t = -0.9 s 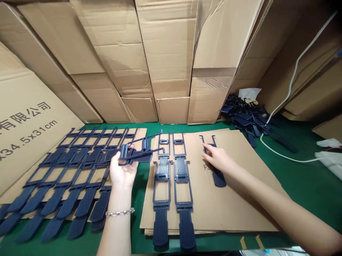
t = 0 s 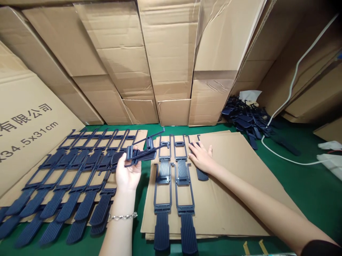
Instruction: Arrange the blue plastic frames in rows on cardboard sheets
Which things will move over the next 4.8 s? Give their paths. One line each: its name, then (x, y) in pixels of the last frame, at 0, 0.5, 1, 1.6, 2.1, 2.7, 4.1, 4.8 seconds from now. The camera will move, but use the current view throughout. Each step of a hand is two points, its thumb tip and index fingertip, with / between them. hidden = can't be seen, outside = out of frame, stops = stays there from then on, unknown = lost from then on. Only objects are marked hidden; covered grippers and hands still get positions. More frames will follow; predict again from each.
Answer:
blue plastic frame: (136, 154) (142, 152) (141, 153) (153, 154) (180, 135) (238, 200) (219, 212) (214, 212)
blue plastic frame: (138, 158) (144, 158) (142, 158) (149, 162) (142, 162) (139, 160) (135, 157) (132, 157)
left hand: (126, 155)/(132, 148) (133, 154)/(139, 148) (132, 154)/(136, 148) (140, 155)/(147, 149) (136, 156)/(142, 150) (134, 157)/(138, 148) (124, 154)/(130, 147) (117, 155)/(127, 148)

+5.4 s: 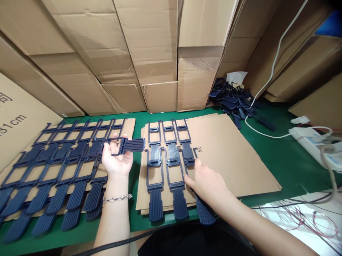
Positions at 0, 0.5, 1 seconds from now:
blue plastic frame: (121, 146) (122, 146) (132, 145)
left hand: (104, 144)/(116, 135) (105, 144)/(116, 135) (121, 140)/(127, 135)
right hand: (189, 173)/(196, 165) (188, 172)/(196, 160) (190, 161)/(195, 152)

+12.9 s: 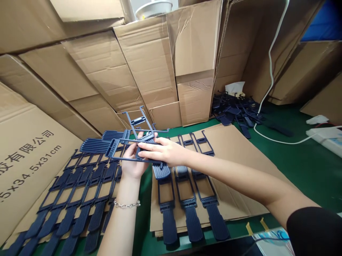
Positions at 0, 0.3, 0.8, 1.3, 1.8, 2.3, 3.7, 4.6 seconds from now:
blue plastic frame: (122, 149) (119, 156) (116, 153) (113, 157) (254, 148) (250, 157) (228, 191) (228, 193)
blue plastic frame: (145, 135) (139, 134) (136, 133) (133, 132) (127, 143) (130, 146) (130, 149) (135, 149)
blue plastic frame: hidden hidden hidden hidden (108, 152) (112, 153) (115, 156) (120, 156)
bunch of blue plastic frames: (138, 144) (141, 151) (141, 153) (140, 155) (135, 159) (137, 162) (138, 165) (142, 167)
left hand: (137, 142)/(143, 132) (130, 139)/(141, 133) unknown
right hand: (158, 155)/(139, 155) (157, 160)/(138, 160) (140, 164)/(139, 157) (142, 161)/(129, 141) (267, 149)/(251, 138) (253, 146)/(239, 150) (224, 187)/(225, 168) (220, 183)/(224, 170)

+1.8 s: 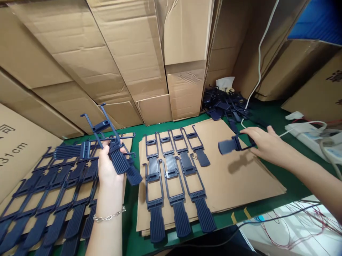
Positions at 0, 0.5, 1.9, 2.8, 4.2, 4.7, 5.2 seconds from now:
blue plastic frame: (240, 143) (237, 151) (215, 185) stops
blue plastic frame: (108, 140) (113, 142) (113, 146) (119, 146) (216, 131) (235, 151) (219, 146)
blue plastic frame: (83, 151) (89, 152) (93, 155) (100, 154) stops
bunch of blue plastic frames: (119, 158) (121, 160) (123, 163) (127, 165) (123, 166) stops
left hand: (108, 147)/(111, 141) (110, 149)/(113, 140) (112, 151)/(115, 146) (115, 153)/(120, 146) (106, 156)/(113, 150) (105, 156)/(111, 149) (99, 158)/(111, 150)
right hand: (253, 143)/(239, 134) (240, 141)/(227, 145) (212, 181)/(214, 163) (208, 178)/(213, 165) (217, 119)/(205, 124) (231, 156)/(237, 161) (215, 146)/(212, 138)

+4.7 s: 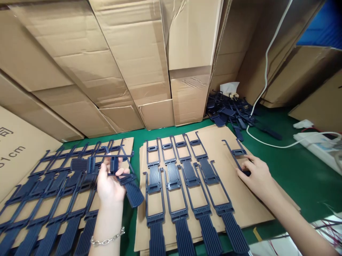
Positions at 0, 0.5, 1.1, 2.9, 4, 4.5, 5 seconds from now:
blue plastic frame: (243, 162) (225, 156) (217, 153) stops
blue plastic frame: (96, 164) (97, 164) (96, 160) (269, 165) (252, 201) (248, 199) (247, 201)
bunch of blue plastic frames: (123, 176) (123, 174) (122, 181) hidden hidden hidden (79, 224)
left hand: (104, 165)/(110, 158) (97, 166)/(111, 158) (93, 168)/(113, 159) unknown
right hand: (239, 167)/(245, 172) (220, 155)/(217, 146) (212, 151)/(210, 141) (273, 167)/(254, 163) (255, 210)/(255, 183) (249, 206)/(250, 181) (253, 200)/(262, 177)

